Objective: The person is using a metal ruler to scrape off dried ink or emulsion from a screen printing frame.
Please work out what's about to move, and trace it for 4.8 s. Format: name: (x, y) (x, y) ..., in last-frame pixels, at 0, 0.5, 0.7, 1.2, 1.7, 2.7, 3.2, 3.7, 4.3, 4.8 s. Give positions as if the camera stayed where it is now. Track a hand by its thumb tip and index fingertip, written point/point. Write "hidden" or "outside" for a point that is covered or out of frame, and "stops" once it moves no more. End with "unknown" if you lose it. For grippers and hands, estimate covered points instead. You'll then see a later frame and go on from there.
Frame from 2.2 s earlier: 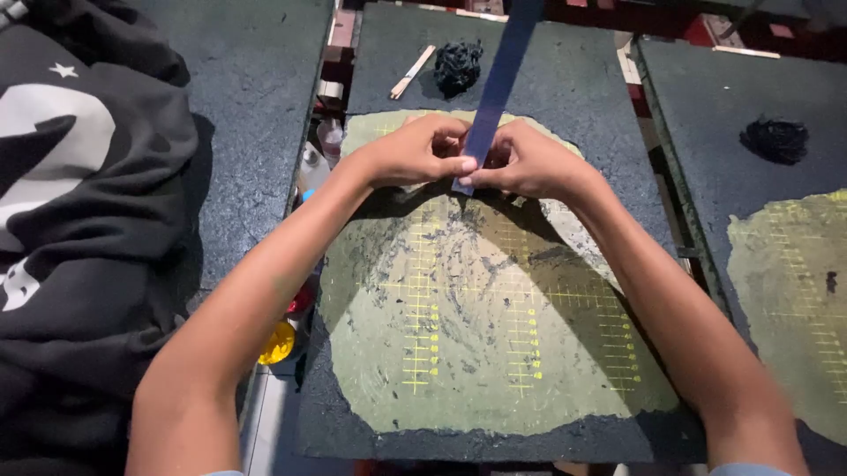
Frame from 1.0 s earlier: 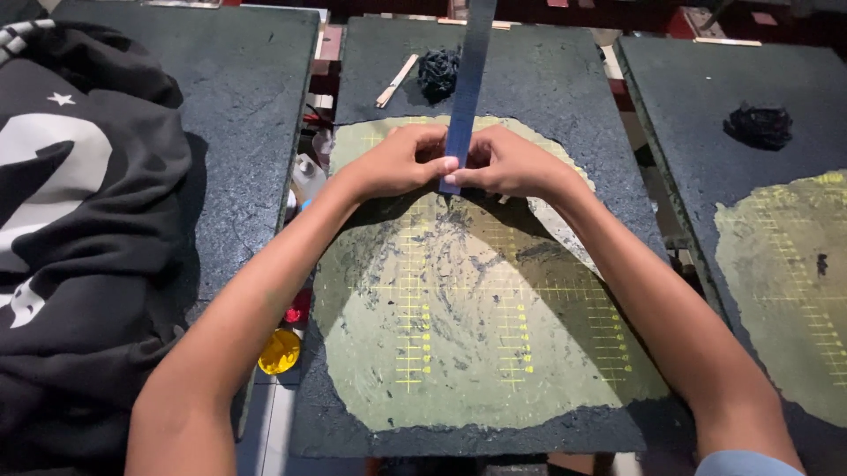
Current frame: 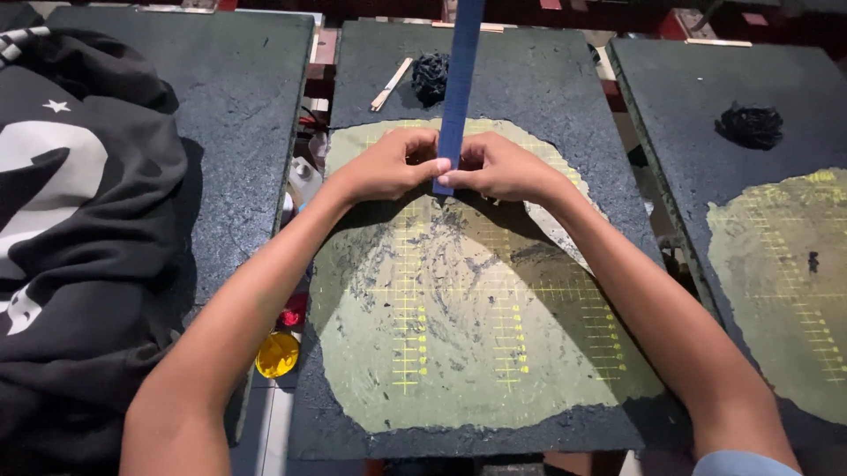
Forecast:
long metal ruler: (459, 79) (464, 84) (466, 82) (474, 87) (466, 89) (441, 92) (451, 89) (425, 95) (426, 100) (433, 76)
left hand: (453, 164)/(446, 166) (451, 180)/(440, 173) (447, 181)/(438, 175) (449, 174)/(443, 169) (448, 186)/(437, 181) (441, 184)/(432, 187) (456, 184)/(447, 182) (442, 187)/(431, 192) (437, 203)/(429, 206) (440, 169)/(451, 160)
right hand: (445, 182)/(450, 181) (439, 191)/(452, 194) (440, 190)/(447, 196) (445, 189)/(447, 194) (443, 198)/(447, 204) (436, 199)/(450, 203) (437, 186)/(442, 193) (427, 196)/(434, 198) (439, 208)/(448, 206) (436, 167)/(438, 145)

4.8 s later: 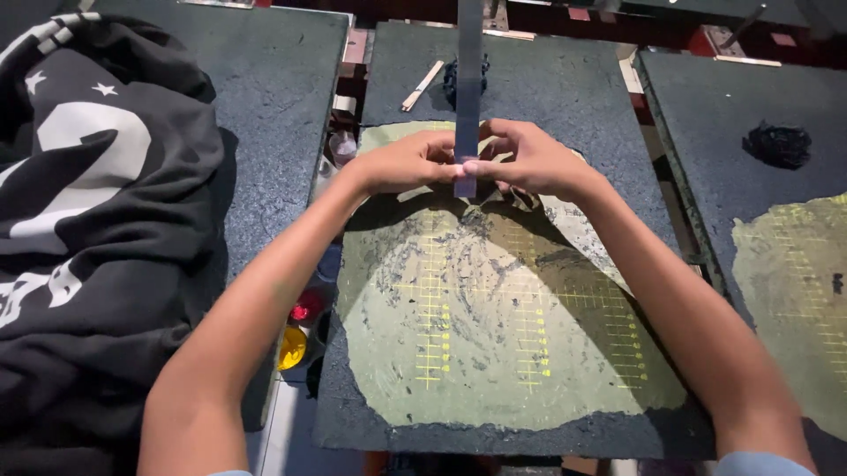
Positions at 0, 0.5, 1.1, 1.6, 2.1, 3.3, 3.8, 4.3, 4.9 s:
long metal ruler: (468, 79) (474, 93) (464, 97) (484, 93) (488, 98) (498, 105) (483, 95) (437, 94) (430, 106)
left hand: (469, 171)/(480, 163) (475, 192)/(467, 188) (474, 201)/(467, 198) (478, 184)/(472, 181) (481, 199)/(463, 198) (472, 205)/(459, 201) (472, 200)/(464, 201) (468, 209)/(464, 207) (462, 217)/(457, 205)
right hand: (465, 169)/(467, 147) (457, 184)/(463, 175) (457, 195)/(461, 190) (465, 177)/(471, 171) (465, 193)/(465, 180) (468, 201)/(470, 195) (468, 192)/(472, 183) (450, 195)/(457, 194) (460, 198)/(459, 200)

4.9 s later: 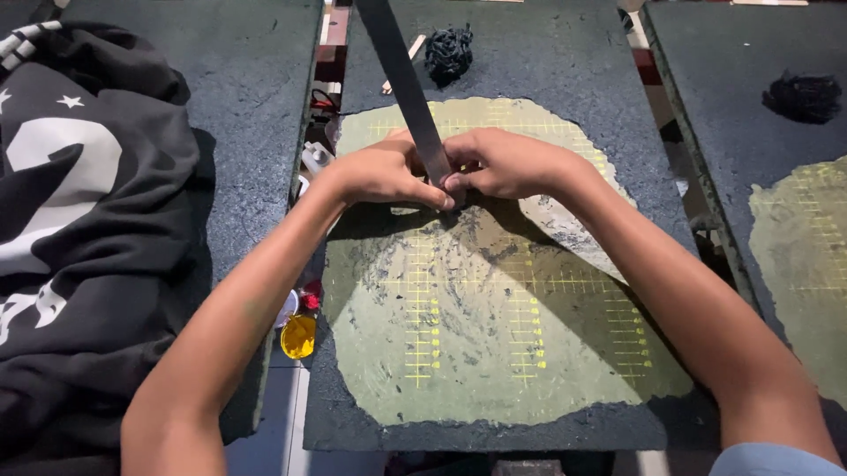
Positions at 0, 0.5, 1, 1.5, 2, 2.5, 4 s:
long metal ruler: (405, 87) (457, 73) (455, 76) (651, 86) (596, 64) (590, 75) (605, 78)
left hand: (448, 205)/(444, 192) (466, 176)/(449, 180) (466, 161)/(453, 167) (441, 118)/(439, 152) (457, 167)/(454, 160) (461, 188)/(458, 180) (451, 152)/(455, 146)
right hand: (446, 185)/(446, 187) (456, 163)/(451, 151) (459, 169)/(466, 143) (496, 144)/(496, 121) (472, 174)/(480, 161) (471, 180)/(482, 168) (473, 171)/(486, 163)

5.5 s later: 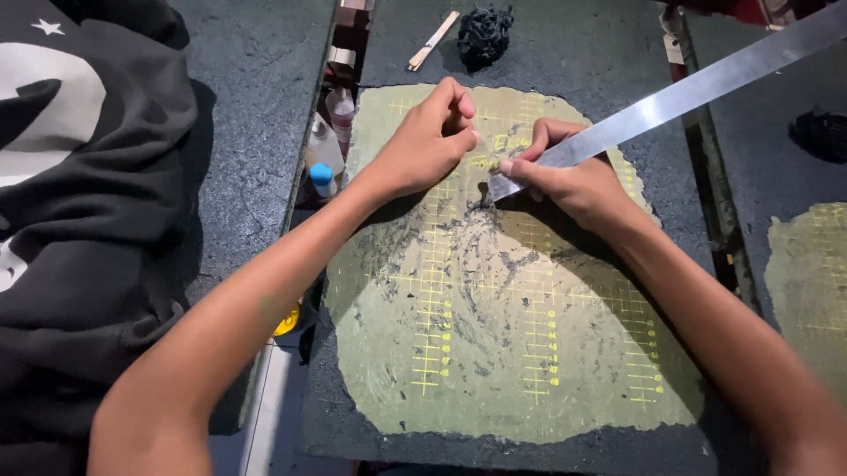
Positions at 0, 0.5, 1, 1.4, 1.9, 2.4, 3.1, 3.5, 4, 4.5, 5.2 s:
long metal ruler: (662, 107) (659, 111) (662, 104) (655, 113) (669, 113) (657, 115) (667, 103) (682, 93) (722, 124) (690, 133) (757, 112)
left hand: (468, 135)/(464, 120) (472, 135)/(465, 120) (469, 135)/(464, 120) (469, 135)/(464, 118) (471, 135)/(464, 119) (473, 135)/(466, 121) (475, 136)/(468, 121) (476, 137)/(469, 118) (481, 141)/(482, 126) (520, 201)/(505, 148) (492, 138)/(489, 137)
right hand: (498, 167)/(533, 172) (494, 171)/(524, 179) (497, 162)/(528, 173) (498, 169)/(531, 174) (499, 163)/(537, 169) (492, 171)/(525, 178) (489, 170)/(520, 178) (498, 167)/(515, 164) (524, 136)/(534, 128) (590, 82)/(571, 104) (511, 159)/(516, 144)

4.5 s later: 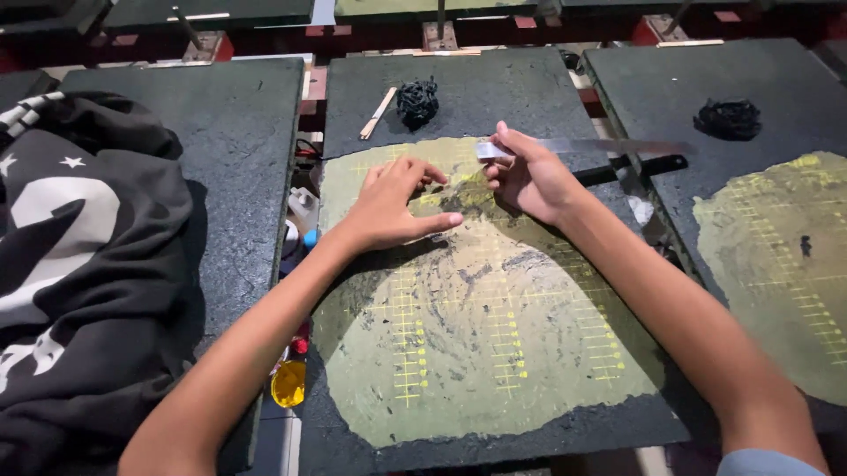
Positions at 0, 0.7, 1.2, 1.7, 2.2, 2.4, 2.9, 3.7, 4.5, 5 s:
long metal ruler: (585, 145) (606, 123) (583, 135) (558, 143) (555, 137) (542, 134) (504, 131) (489, 115) (433, 112) (442, 130)
left hand: (460, 225)/(443, 186) (430, 180)/(430, 179) (432, 190)/(431, 183) (423, 178)/(434, 176) (411, 174)/(432, 167) (403, 173)/(425, 162) (383, 176)/(405, 153) (426, 173)/(434, 170) (429, 199)/(422, 192) (430, 212)/(424, 205)
right hand: (497, 123)/(489, 142) (441, 193)/(444, 180) (445, 213)/(467, 210) (442, 216)/(466, 229) (436, 218)/(462, 226) (432, 216)/(458, 223) (412, 215)/(451, 209) (421, 198)/(439, 189) (422, 192)/(437, 177) (415, 210)/(419, 192)

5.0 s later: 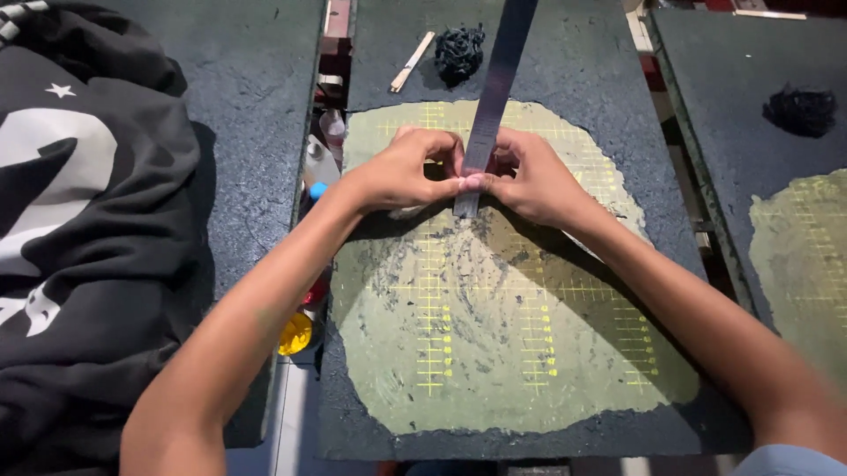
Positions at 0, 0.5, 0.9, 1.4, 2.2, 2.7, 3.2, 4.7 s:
right hand: (455, 181)/(461, 161) (461, 155)/(469, 147) (453, 170)/(465, 159) (461, 165)/(466, 155) (463, 160)/(465, 153) (462, 178)/(465, 168) (453, 167)/(461, 161) (462, 162)/(466, 152)

